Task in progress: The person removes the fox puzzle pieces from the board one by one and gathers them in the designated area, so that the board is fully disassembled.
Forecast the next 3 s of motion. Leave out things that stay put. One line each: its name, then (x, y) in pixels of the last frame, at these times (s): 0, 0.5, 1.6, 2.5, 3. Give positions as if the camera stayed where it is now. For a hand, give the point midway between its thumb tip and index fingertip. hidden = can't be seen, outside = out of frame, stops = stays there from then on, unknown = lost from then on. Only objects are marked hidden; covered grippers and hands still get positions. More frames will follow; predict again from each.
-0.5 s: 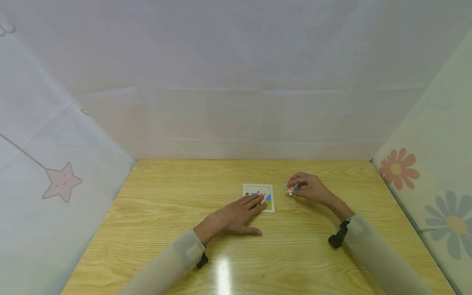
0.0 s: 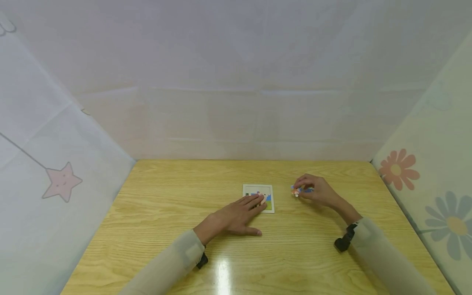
fox head puzzle piece: (296, 192) (304, 191) (320, 192) (324, 193) (325, 193)
right hand: (290, 192) (298, 192) (314, 192) (318, 193) (319, 193)

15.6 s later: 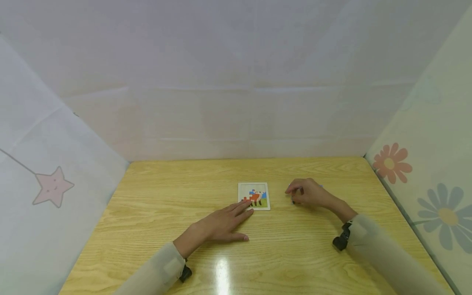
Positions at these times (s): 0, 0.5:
right hand: (283, 196) (266, 193)

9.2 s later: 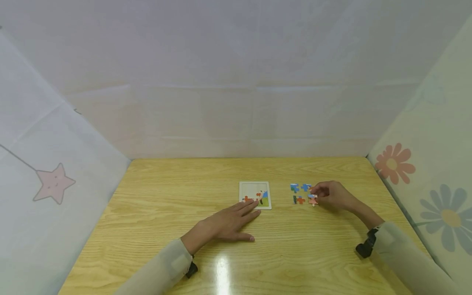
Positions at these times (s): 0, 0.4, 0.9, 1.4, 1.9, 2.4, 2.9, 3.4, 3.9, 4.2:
right hand: (308, 197) (307, 197) (308, 197) (306, 196) (292, 192) (279, 192) (266, 190) (258, 191) stops

